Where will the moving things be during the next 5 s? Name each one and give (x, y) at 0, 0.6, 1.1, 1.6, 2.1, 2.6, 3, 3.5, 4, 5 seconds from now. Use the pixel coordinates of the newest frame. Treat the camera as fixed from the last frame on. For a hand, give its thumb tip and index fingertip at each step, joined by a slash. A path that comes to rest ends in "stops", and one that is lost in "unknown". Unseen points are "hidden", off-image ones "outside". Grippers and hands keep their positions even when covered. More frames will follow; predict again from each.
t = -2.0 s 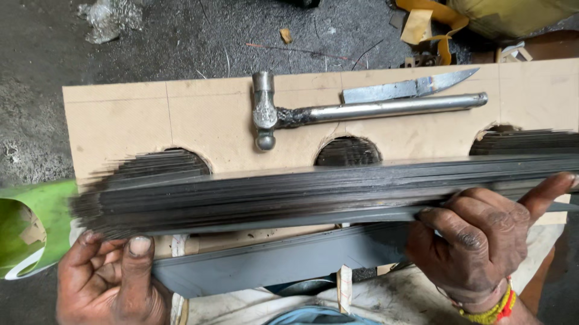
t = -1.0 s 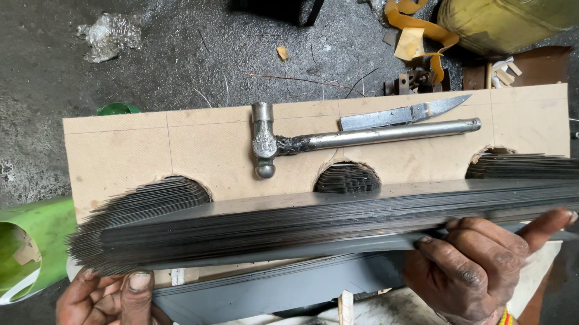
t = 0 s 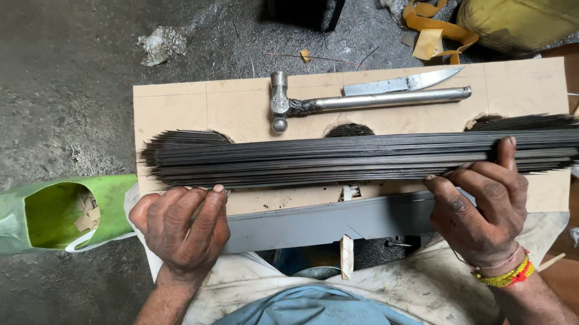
grey notched steel lamination strip: (344, 220) (344, 220) (344, 220) (344, 220) (344, 220) (344, 220) (344, 220) (344, 220) (347, 217) (364, 251)
left hand: (221, 194)/(221, 193) (232, 192)/(227, 190) (240, 197)/(239, 194) (223, 209)/(234, 197) (273, 228)/(266, 214) (306, 249)/(311, 225) (306, 249)/(311, 226) (330, 251)/(314, 240) (328, 246)/(317, 239) (323, 301)/(315, 241)
right hand: (448, 185)/(429, 182) (444, 181)/(436, 179) (471, 192)/(460, 182) (457, 201)/(451, 185) (424, 225)/(433, 214) (378, 249)/(383, 221) (374, 252)/(384, 221) (369, 252)/(384, 222) (371, 271)/(352, 242) (412, 267)/(405, 256)

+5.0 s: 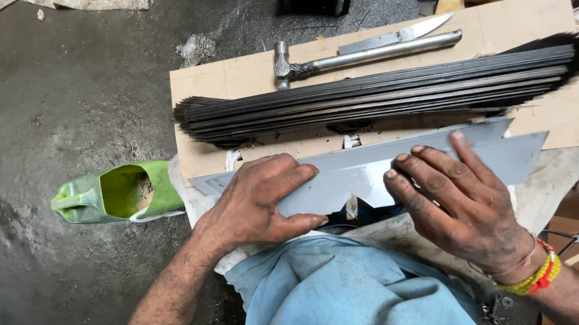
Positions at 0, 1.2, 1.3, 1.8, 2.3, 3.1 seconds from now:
grey notched steel lamination strip: (355, 181) (353, 147) (362, 136) (370, 125) (450, 126) (459, 128)
left hand: (320, 222)/(313, 175) (294, 153)/(298, 149) (301, 148)/(308, 139) (437, 129)/(444, 118) (432, 129)/(434, 121) (434, 129)/(441, 128)
right hand: (399, 192)/(385, 176) (538, 169)/(544, 155) (525, 153)/(526, 142) (519, 136)/(546, 122) (484, 142)/(501, 124) (483, 149)/(496, 127)

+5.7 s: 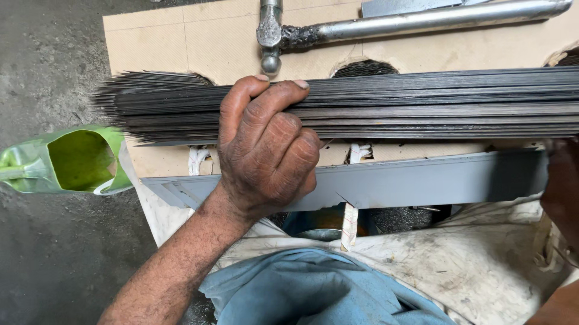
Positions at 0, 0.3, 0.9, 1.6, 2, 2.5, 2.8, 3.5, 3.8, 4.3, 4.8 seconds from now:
grey notched steel lamination strip: (360, 139) (358, 139) (354, 141) (351, 139) (352, 139) (349, 139) (349, 139) (349, 136) (330, 136) (313, 138) (243, 137)
left hand: (303, 127)/(308, 140) (310, 130)/(309, 141) (178, 150)/(165, 149) (175, 148)/(167, 148) (175, 152)/(170, 149) (171, 155)/(167, 152) (178, 152)/(173, 152) (173, 136)/(165, 145) (176, 132)/(166, 141) (168, 149)/(114, 142) (197, 168)/(126, 142)
right hand: (501, 159)/(525, 155) (484, 149)/(512, 146) (438, 149)/(474, 145) (435, 151)/(489, 135) (425, 155)/(468, 141) (460, 145)/(465, 156) (479, 149)/(471, 154) (473, 152)/(474, 149) (336, 160)/(346, 152) (278, 149)/(280, 156) (295, 152)/(288, 159)

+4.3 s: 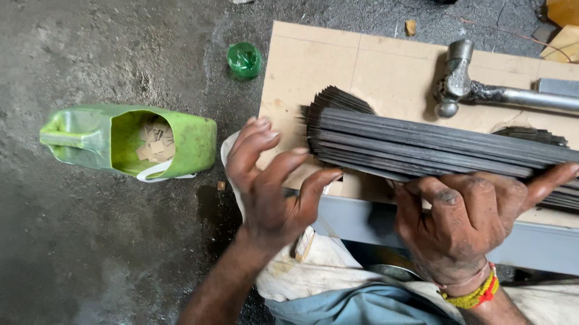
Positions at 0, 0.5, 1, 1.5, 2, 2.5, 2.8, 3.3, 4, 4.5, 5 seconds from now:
grey notched steel lamination strip: (470, 191) (404, 176) (397, 176) (403, 178) (472, 182) (434, 181) (425, 179) (412, 176) (443, 176) (482, 195) (501, 201)
left hand: (330, 172)/(295, 156) (334, 193)/(280, 154) (337, 203)/(272, 152) (334, 195)/(284, 143) (309, 182)/(260, 159) (322, 184)/(270, 137) (324, 188)/(271, 136) (340, 201)/(281, 126) (332, 169)/(287, 115) (323, 168)/(283, 126) (306, 167)/(266, 130)
right hand: (414, 190)/(422, 199) (430, 197)/(432, 205) (427, 192)/(428, 199) (439, 203)/(436, 202) (483, 193)/(490, 181) (524, 206)/(535, 195) (501, 209)/(506, 202) (461, 196)/(479, 200) (430, 186)/(434, 190) (498, 205)/(508, 212) (557, 229)/(564, 228)

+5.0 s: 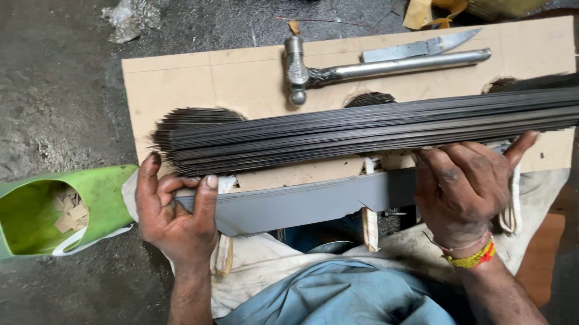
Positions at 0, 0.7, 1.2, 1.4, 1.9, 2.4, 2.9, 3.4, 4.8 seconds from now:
grey notched steel lamination strip: (369, 153) (369, 154) (373, 154) (371, 152) (364, 150) (349, 150) (368, 148) (370, 149) (377, 152)
left hand: (209, 179)/(153, 157) (208, 182)/(149, 160) (204, 179)/(143, 159) (199, 179)/(140, 164) (195, 182)/(161, 178) (195, 186)/(182, 194) (193, 177)/(143, 164) (197, 179)/(147, 159) (213, 172)/(141, 159)
right hand: (422, 160)/(424, 158) (430, 162)/(423, 153) (447, 155)/(433, 150) (469, 152)/(459, 148) (460, 164)/(450, 161) (456, 167)/(446, 165) (454, 161)/(446, 160) (454, 156)/(445, 155) (430, 169)/(425, 154)

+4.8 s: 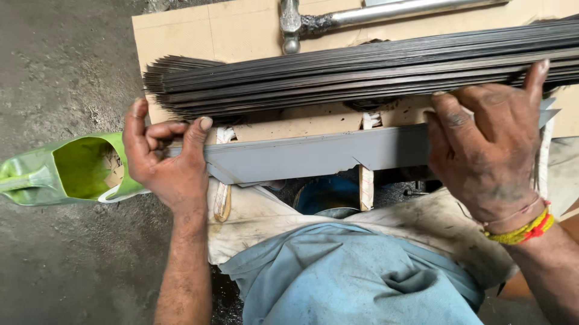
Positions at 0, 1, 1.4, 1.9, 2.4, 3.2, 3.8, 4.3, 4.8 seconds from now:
grey notched steel lamination strip: (360, 150) (359, 150) (362, 148) (349, 123) (263, 100) (250, 103) (328, 105) (361, 128) (333, 119)
left hand: (204, 120)/(136, 103) (318, 178)/(318, 135) (325, 184)/(327, 139) (222, 152)/(206, 140) (231, 150)/(153, 118) (233, 160)/(160, 93) (183, 144)/(136, 118) (190, 140)/(166, 133) (192, 142)/(165, 133)
right hand: (435, 122)/(428, 103) (385, 182)/(390, 149) (378, 179)/(395, 142) (396, 134)/(394, 117) (288, 111)/(278, 99) (289, 117)/(274, 119) (334, 118)/(328, 104) (376, 121)/(369, 118) (340, 122)/(335, 109)

